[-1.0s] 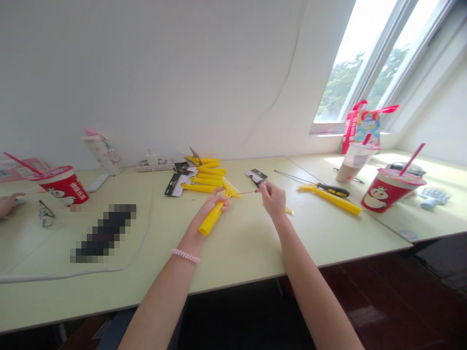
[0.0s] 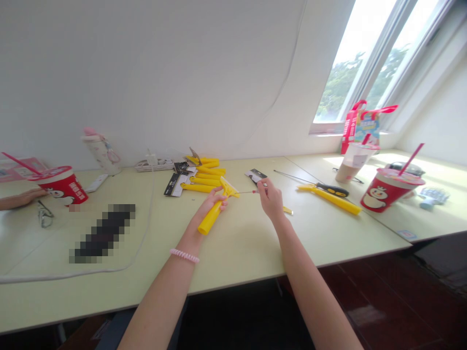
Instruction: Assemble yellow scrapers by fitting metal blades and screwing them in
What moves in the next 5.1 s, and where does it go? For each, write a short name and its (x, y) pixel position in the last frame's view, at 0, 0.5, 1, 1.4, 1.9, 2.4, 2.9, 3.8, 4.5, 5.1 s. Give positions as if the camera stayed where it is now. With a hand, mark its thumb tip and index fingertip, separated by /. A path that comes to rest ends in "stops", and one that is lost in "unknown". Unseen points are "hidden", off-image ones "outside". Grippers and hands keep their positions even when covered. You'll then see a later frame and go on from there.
yellow scraper: (215, 208) (214, 209) (214, 209) (214, 209) (214, 209) (214, 209) (215, 210) (215, 210) (202, 201) (200, 201)
small red-handled screwdriver: (254, 192) (253, 192) (254, 192) (253, 191) (253, 191) (253, 191) (253, 194) (251, 194) (259, 185) (212, 205)
left hand: (227, 198)/(226, 185) (227, 199)/(225, 185) (227, 199)/(226, 185) (227, 199)/(225, 185) (227, 199)/(225, 186) (227, 199)/(226, 186) (228, 201)/(226, 187) (228, 200)/(225, 188) (209, 187)/(204, 179) (206, 188)/(202, 179)
right hand: (260, 184)/(259, 187) (260, 185)/(258, 188) (260, 184)/(259, 188) (257, 185)/(258, 188) (257, 187)/(256, 188) (259, 187)/(256, 189) (256, 187)/(253, 192) (253, 190)/(253, 194) (265, 180)/(261, 182) (208, 208)/(209, 208)

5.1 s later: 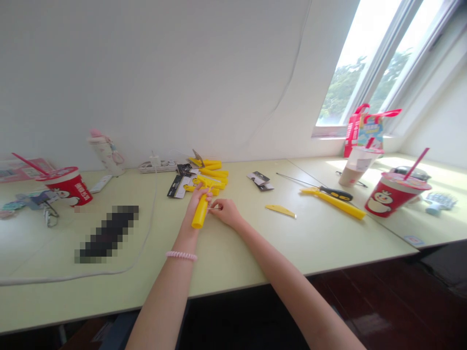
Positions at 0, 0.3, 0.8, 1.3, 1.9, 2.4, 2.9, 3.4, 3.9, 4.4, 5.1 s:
yellow scraper: (203, 203) (202, 203) (204, 204) (209, 207) (218, 213) (219, 213) (215, 209) (215, 209) (214, 210) (215, 211) (217, 213)
small red-handled screwdriver: (215, 207) (214, 207) (218, 211) hidden hidden hidden (252, 187) (247, 184) (247, 185) (248, 187) (249, 188)
left hand: (209, 190)/(205, 181) (208, 190)/(204, 180) (212, 192)/(208, 181) (221, 198)/(221, 184) (233, 207)/(236, 192) (233, 205)/(235, 190) (227, 200)/(225, 186) (227, 200)/(225, 186) (227, 200)/(225, 186) (227, 203)/(226, 190) (230, 206)/(229, 191)
right hand: (211, 210)/(212, 211) (208, 211)/(208, 212) (221, 212)/(217, 212) (232, 191)/(233, 195) (237, 190)/(239, 194) (240, 187)/(243, 189) (252, 188)/(251, 186) (255, 186)/(249, 187) (253, 187)/(248, 187) (252, 185)/(251, 186) (253, 185)/(254, 188)

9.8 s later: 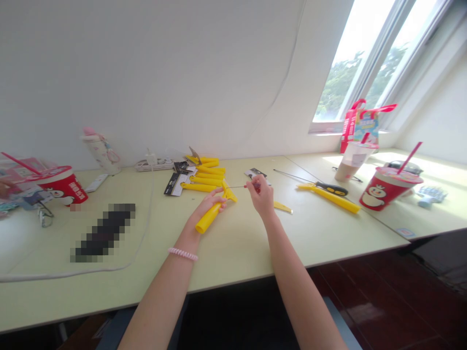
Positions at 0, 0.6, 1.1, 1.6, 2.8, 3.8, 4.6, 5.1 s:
yellow scraper: (214, 210) (215, 210) (215, 210) (215, 211) (218, 209) (219, 210) (211, 198) (208, 196)
small red-handled screwdriver: (245, 187) (246, 187) (246, 187) (248, 187) (246, 198) stops
black and white packaging card: (255, 172) (255, 172) (255, 172) (255, 172) (255, 172) (246, 167) (253, 170) (237, 189)
left hand: (227, 201)/(225, 188) (228, 201)/(226, 187) (228, 201)/(226, 187) (229, 201)/(226, 187) (226, 196)/(222, 186) (228, 198)/(224, 187) (212, 185)/(204, 177) (204, 184)/(202, 179)
right hand: (249, 182)/(252, 186) (249, 183)/(253, 187) (250, 182)/(253, 185) (253, 182)/(253, 182) (252, 177)/(254, 176) (250, 177)/(247, 179) (261, 182)/(265, 171) (255, 187)/(252, 172)

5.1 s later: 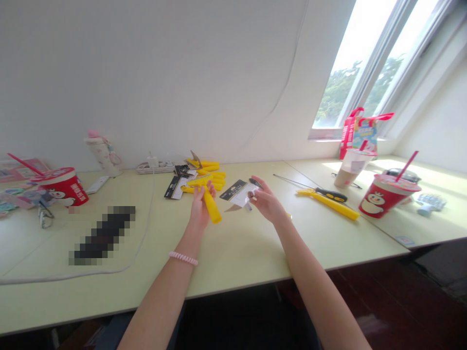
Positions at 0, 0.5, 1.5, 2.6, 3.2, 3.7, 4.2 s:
yellow scraper: (209, 199) (211, 190) (256, 210) hidden (199, 190) stops
black and white packaging card: (238, 193) (225, 203) (236, 193) hidden (179, 182) stops
yellow scraper: (327, 202) (327, 202) (327, 202) (327, 202) (327, 202) (304, 197) (219, 217)
left hand: (205, 187)/(203, 182) (212, 186)/(214, 182) (233, 197)/(229, 185) unknown
right hand: (255, 191)/(253, 177) (240, 205)/(234, 196) (246, 205)/(249, 181) (251, 199)/(245, 195) (307, 198)/(307, 194) (298, 198)/(298, 197) (242, 201)/(243, 208)

